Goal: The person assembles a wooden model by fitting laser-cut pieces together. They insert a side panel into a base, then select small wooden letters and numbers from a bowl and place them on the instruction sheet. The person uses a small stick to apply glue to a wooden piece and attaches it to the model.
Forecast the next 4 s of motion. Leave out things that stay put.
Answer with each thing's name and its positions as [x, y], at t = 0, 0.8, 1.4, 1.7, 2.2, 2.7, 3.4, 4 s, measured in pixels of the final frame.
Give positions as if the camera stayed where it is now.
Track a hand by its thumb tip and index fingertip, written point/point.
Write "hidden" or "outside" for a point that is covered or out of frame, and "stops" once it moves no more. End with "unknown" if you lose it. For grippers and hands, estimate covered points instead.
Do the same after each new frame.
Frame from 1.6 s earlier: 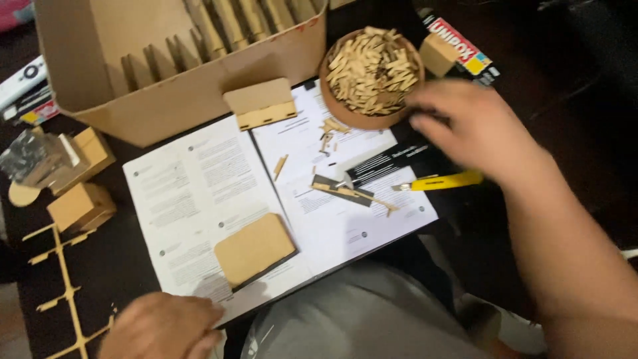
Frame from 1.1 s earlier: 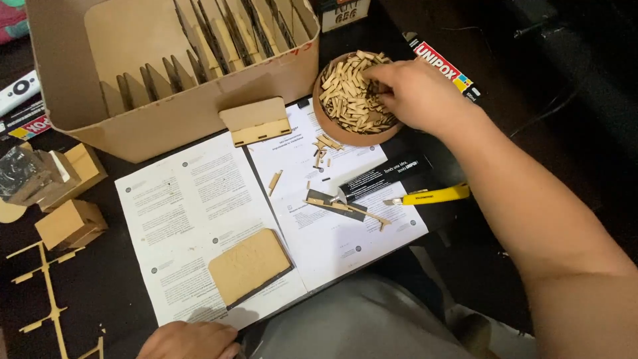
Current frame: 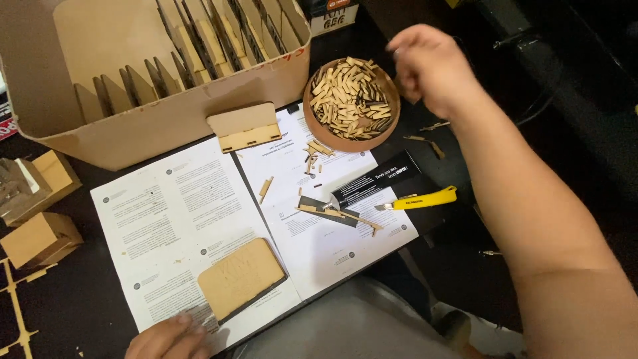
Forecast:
wooden letter M: hidden hidden hidden hidden [232, 194] [224, 212] stops
left hand: [201, 337]/[196, 328] [205, 336]/[205, 328] [206, 335]/[204, 329] [206, 337]/[204, 327] [198, 346]/[202, 334] [201, 353]/[202, 338] [197, 351]/[197, 338] outside/[199, 349]
right hand: [406, 55]/[397, 50] [382, 88]/[374, 84] [383, 113]/[389, 110] [385, 90]/[384, 96] [238, 194]/[255, 194] [186, 205]/[185, 212] [191, 219]/[180, 229] [252, 97]/[252, 105]

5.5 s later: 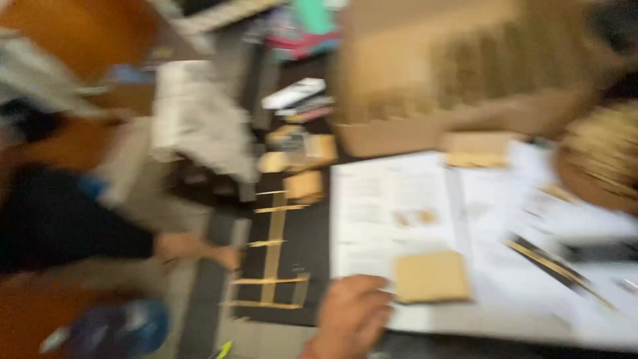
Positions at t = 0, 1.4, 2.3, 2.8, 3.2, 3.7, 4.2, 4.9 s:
small wooden number 5: hidden hidden hidden hidden hidden hidden [402, 214] [404, 230]
small wooden number 6: hidden hidden [556, 179] [461, 196] [398, 208] [391, 206] [388, 210] [382, 216]
small wooden number 6: hidden hidden hidden hidden [397, 221] [390, 219] [392, 223] [376, 223]
left hand: [382, 314]/[386, 305] [369, 310]/[369, 301] [382, 305]/[385, 293] [397, 220]/[407, 209] [392, 212]/[397, 204] [384, 210]/[388, 206] [387, 213]/[394, 210] [378, 214]/[376, 212]

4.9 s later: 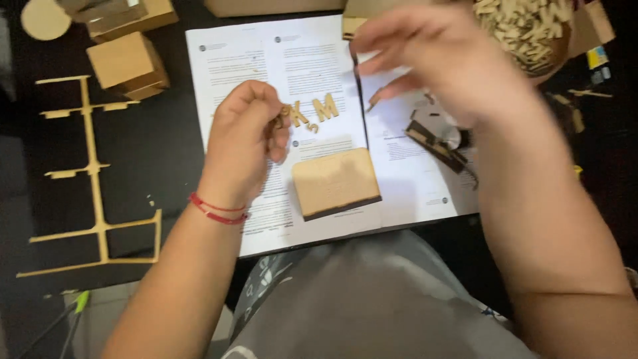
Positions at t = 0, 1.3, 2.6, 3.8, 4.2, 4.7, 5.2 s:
small wooden number 6: [285, 111] [310, 106] [306, 102] [304, 100] stops
short wooden stick: [373, 103] [331, 106] [341, 105] [321, 103] [319, 100] [312, 97] hidden
left hand: [278, 108]/[275, 105] [304, 117]/[308, 102] [297, 102]/[305, 104] [293, 103]/[300, 100] stops
right hand: [373, 74]/[354, 58] [341, 115]/[337, 114] [341, 104]/[328, 110] [321, 113]/[303, 116] [316, 107]/[298, 110] [313, 108]/[299, 63] [308, 105]/[294, 59]

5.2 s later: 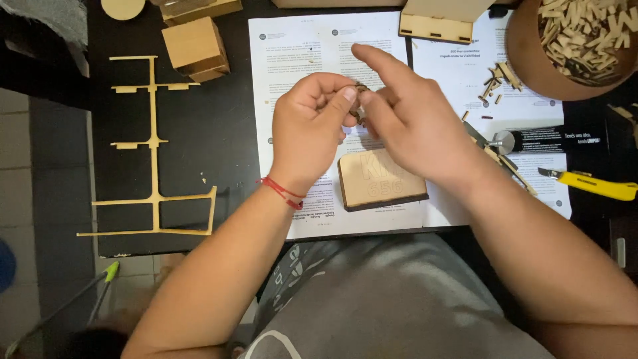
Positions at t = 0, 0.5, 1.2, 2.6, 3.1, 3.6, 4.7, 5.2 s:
small wooden number 6: [360, 88] [352, 84] [360, 88] [383, 119] hidden hidden hidden [382, 118]
short wooden stick: hidden hidden hidden hidden [397, 102] [391, 105] [383, 99] [438, 87]
left hand: [349, 91]/[355, 89] [339, 84]/[347, 86] [353, 87]/[359, 88] [348, 103]/[365, 86] [360, 101]/[363, 90] [353, 99]/[361, 93] [363, 109]/[368, 106] [352, 105]/[360, 97]
right hand: [368, 96]/[358, 49] [424, 69]/[391, 53] [387, 93]/[392, 95] [397, 118]/[395, 125] [397, 109]/[379, 102] [387, 113]/[376, 104] [380, 108]/[367, 99] [435, 85]/[417, 64]

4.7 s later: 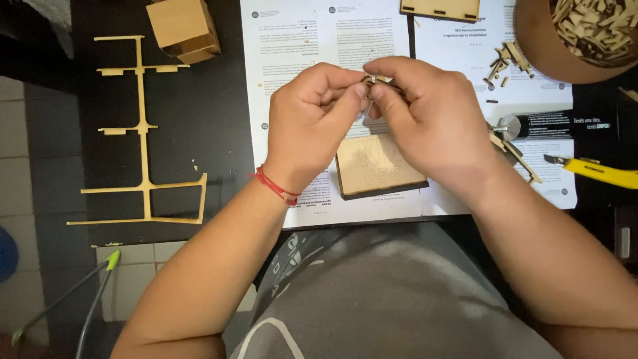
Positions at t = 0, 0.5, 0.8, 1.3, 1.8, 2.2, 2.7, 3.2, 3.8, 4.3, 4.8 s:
small wooden number 6: [367, 82] [356, 82] [352, 85] [343, 111] [335, 133] stops
short wooden stick: [383, 80] [442, 67] [471, 61] [480, 65] stops
black glue tube: [558, 125] [558, 125] [558, 125] [558, 125] [558, 125] [551, 127] [552, 130] [551, 130] [551, 131] [554, 131] [588, 128]
left hand: [361, 91]/[366, 87] [348, 87]/[358, 78] [337, 91]/[359, 74] [342, 112]/[354, 108] [348, 86]/[353, 84] [393, 101]/[396, 100] [478, 120]/[509, 122] [472, 119]/[497, 128] [485, 114]/[498, 126] [510, 113]/[496, 127] [537, 144]/[540, 125]
right hand: [378, 89]/[364, 80] [438, 64]/[419, 41] [484, 65]/[458, 58] [392, 91]/[370, 92] [625, 121]/[621, 103] [554, 139]/[552, 118] [552, 141]/[554, 119] [550, 140]/[551, 120] [551, 141]/[550, 121] [563, 146]/[561, 124] [534, 178]/[544, 163]

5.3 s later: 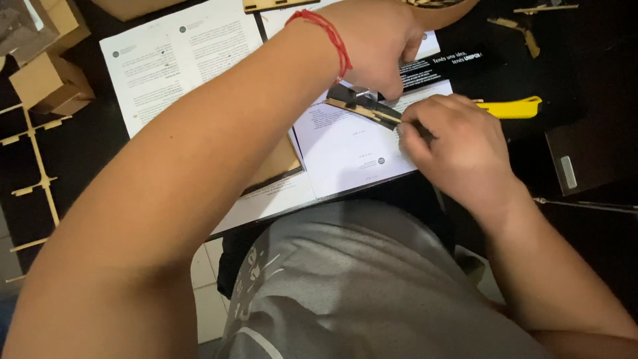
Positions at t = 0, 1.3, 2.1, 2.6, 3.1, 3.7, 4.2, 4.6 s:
long thin wooden stick: [391, 119] [399, 135] [400, 144] [403, 143] [406, 126] [375, 100] [373, 104] [372, 108]
left hand: [383, 93]/[395, 69] [398, 102]/[403, 65] [403, 97]/[400, 67] [367, 141]/[370, 140] [372, 173]/[379, 133] [315, 110]/[325, 111] stops
right hand: [409, 126]/[409, 123] [414, 140]/[415, 142] [416, 144]/[420, 148] [423, 139]/[424, 152] [434, 134]/[426, 130] [400, 113]/[390, 108] [400, 112]/[389, 110] [399, 115]/[389, 113]

